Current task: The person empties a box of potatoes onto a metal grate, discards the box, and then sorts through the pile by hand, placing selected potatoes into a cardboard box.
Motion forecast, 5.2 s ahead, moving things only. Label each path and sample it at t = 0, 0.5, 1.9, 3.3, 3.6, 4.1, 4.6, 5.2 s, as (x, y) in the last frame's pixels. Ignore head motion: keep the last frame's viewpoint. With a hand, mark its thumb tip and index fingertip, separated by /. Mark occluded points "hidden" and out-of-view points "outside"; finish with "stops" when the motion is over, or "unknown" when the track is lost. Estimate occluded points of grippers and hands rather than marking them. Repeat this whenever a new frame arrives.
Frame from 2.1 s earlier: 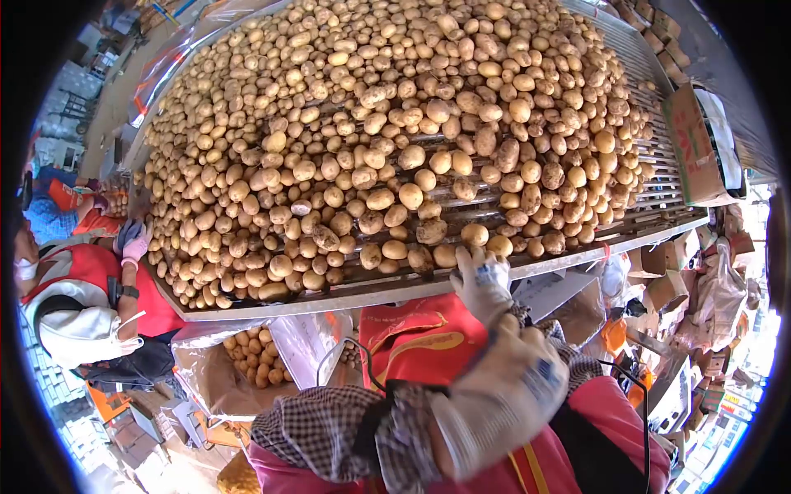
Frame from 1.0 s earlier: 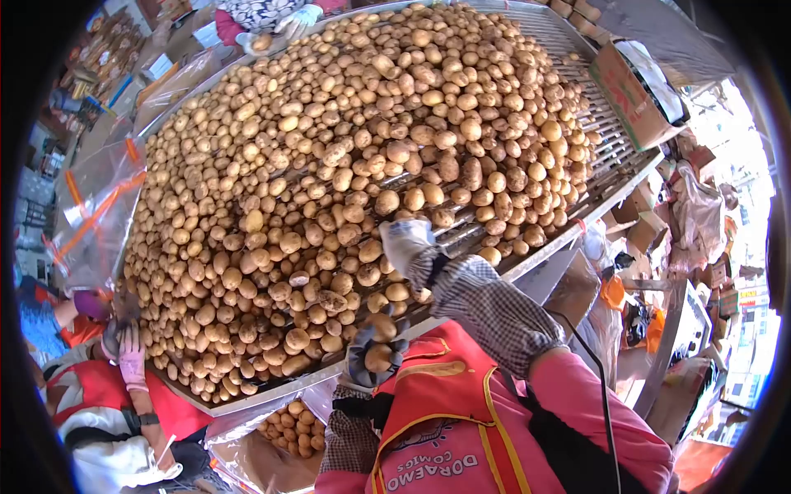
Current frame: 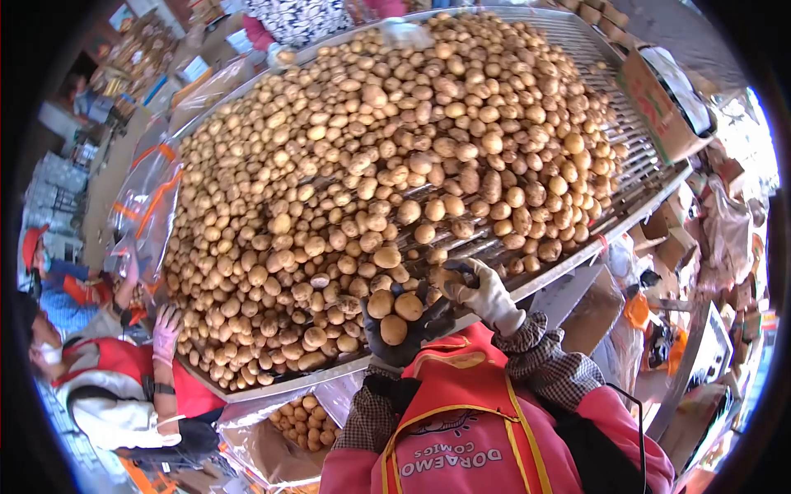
round brown potato: (393, 330) (349, 399) hidden hidden hidden hidden hidden hidden
round tan potato: (381, 304) (326, 384) hidden hidden hidden hidden hidden hidden
round tan potato: (409, 306) (347, 378) hidden hidden hidden hidden hidden hidden
round yellow potato: (442, 279) (368, 373) hidden hidden hidden hidden hidden hidden
left hand: (375, 296)/(403, 280) (335, 384)/(341, 363) (415, 307)/(419, 286) (293, 333)/(290, 320) (271, 377)/(268, 351) (278, 481)/(280, 476) (181, 396)/(186, 373) outside
right hand: (447, 291)/(447, 267) (412, 358)/(395, 336) (413, 247)/(406, 253) (297, 288)/(296, 272) (279, 372)/(252, 360) (317, 368)/(303, 364) (335, 420)/(332, 412) (360, 463)/(354, 461)

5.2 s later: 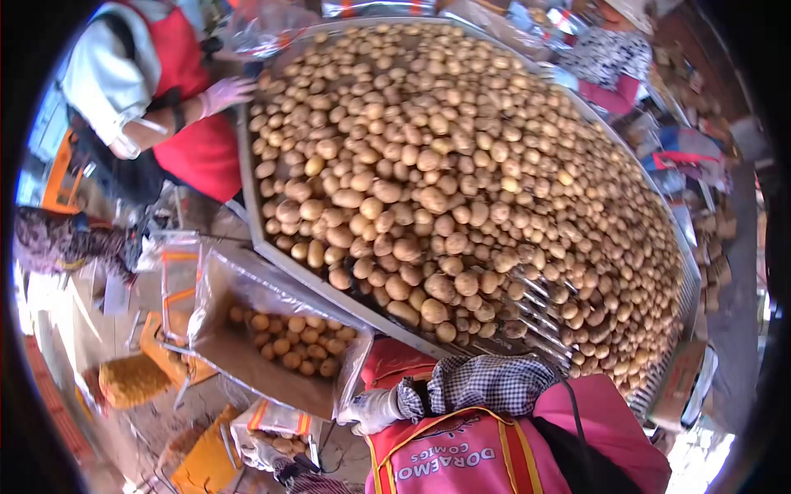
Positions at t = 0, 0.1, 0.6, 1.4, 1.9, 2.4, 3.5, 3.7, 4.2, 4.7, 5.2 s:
left hand: (249, 426)/(257, 423) (240, 401)/(221, 405) (482, 356)/(498, 338) (423, 197)/(415, 164) (423, 194)/(412, 165) (428, 188)/(419, 162) (528, 305)/(537, 287) (500, 304)/(506, 292) (396, 185)/(388, 173) (417, 262)/(426, 252) (442, 316)/(457, 286)
right hand: (357, 432)/(341, 422) (362, 400)/(352, 385) (510, 342)/(526, 334) (457, 221)/(465, 193) (601, 184)/(612, 179) (588, 198)/(600, 183) (543, 280)/(554, 270) (517, 290)/(537, 276) (406, 232)/(420, 203) (547, 332)/(562, 322) (454, 313)/(479, 275)

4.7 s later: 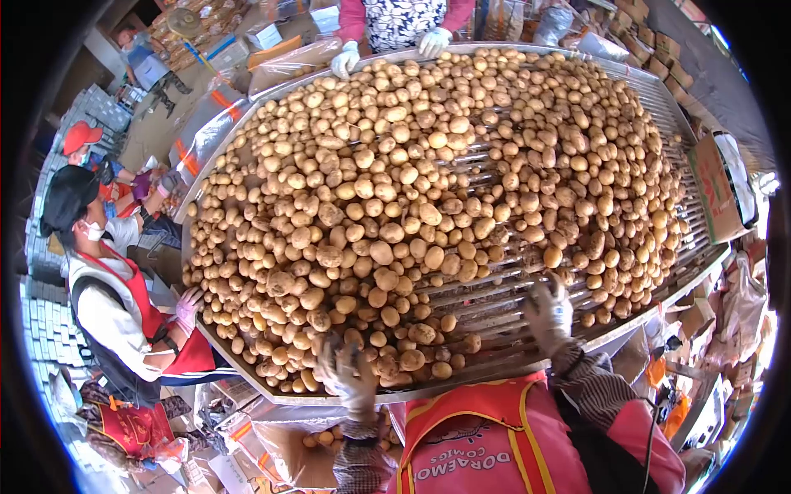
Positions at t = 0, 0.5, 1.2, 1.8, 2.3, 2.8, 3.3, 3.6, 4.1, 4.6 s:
large tan potato: hidden hidden hidden hidden (369, 316) (319, 424) hidden hidden hidden hidden
left hand: (359, 352)/(356, 343) (423, 363)/(412, 335) (344, 333)/(304, 319) (346, 325)/(303, 313) (388, 329)/(344, 305) (335, 422)/(297, 422) (416, 392)/(401, 370) (369, 360)/(334, 337) (334, 313)/(302, 277) (293, 252)/(260, 225)
right hand: (530, 303)/(539, 281) (429, 355)/(426, 309) (398, 301)/(389, 291) (280, 306)/(263, 291) (392, 294)/(380, 284) (464, 328)/(453, 317) (435, 386)/(441, 347) (426, 389)/(425, 345) (341, 288)/(310, 261) (309, 241)/(297, 210)

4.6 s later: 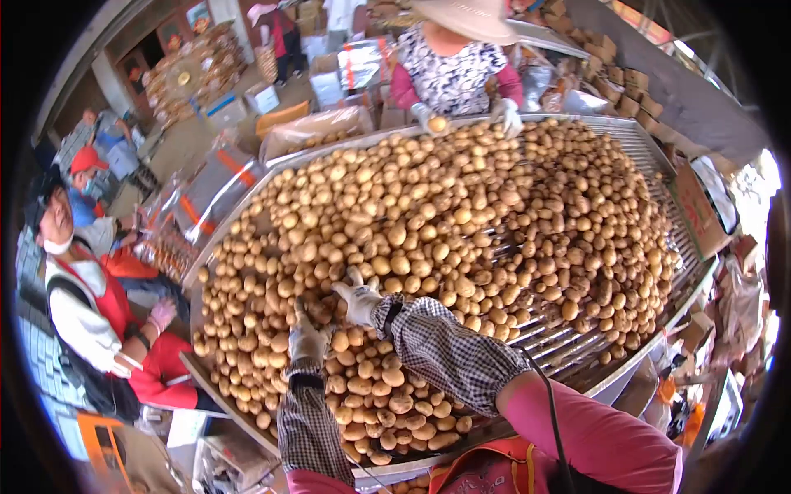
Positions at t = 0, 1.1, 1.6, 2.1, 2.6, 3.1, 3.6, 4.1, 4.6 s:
round brown potato: hidden hidden hidden hidden hidden hidden hidden (543, 375) (527, 387)
left hand: (330, 328)/(292, 300) (481, 274)/(463, 251) (578, 219)/(560, 194) (540, 255)/(537, 234) (459, 317)/(462, 287) (461, 364)/(457, 351) (473, 400)/(472, 387) (523, 368)/(513, 339) (522, 387)/(522, 376)
right hand: (352, 317)/(336, 286) (596, 213)/(606, 187) (578, 202)/(571, 179) (563, 247)/(558, 230) (501, 391)/(496, 357) (572, 333)/(581, 303) (534, 308)/(531, 286) (529, 344)/(520, 334) (525, 368)/(520, 364)

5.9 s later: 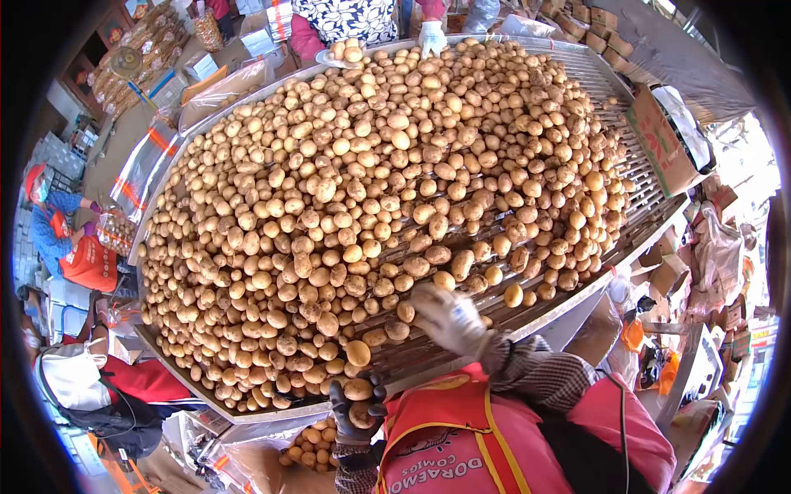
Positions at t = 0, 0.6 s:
round brown potato: (362, 415) (378, 400)
oval tan potato: (358, 389) (377, 371)
left hand: (329, 383)/(363, 371) (355, 361)/(389, 356)
right hand: (421, 319)/(414, 303) (479, 281)/(473, 256)

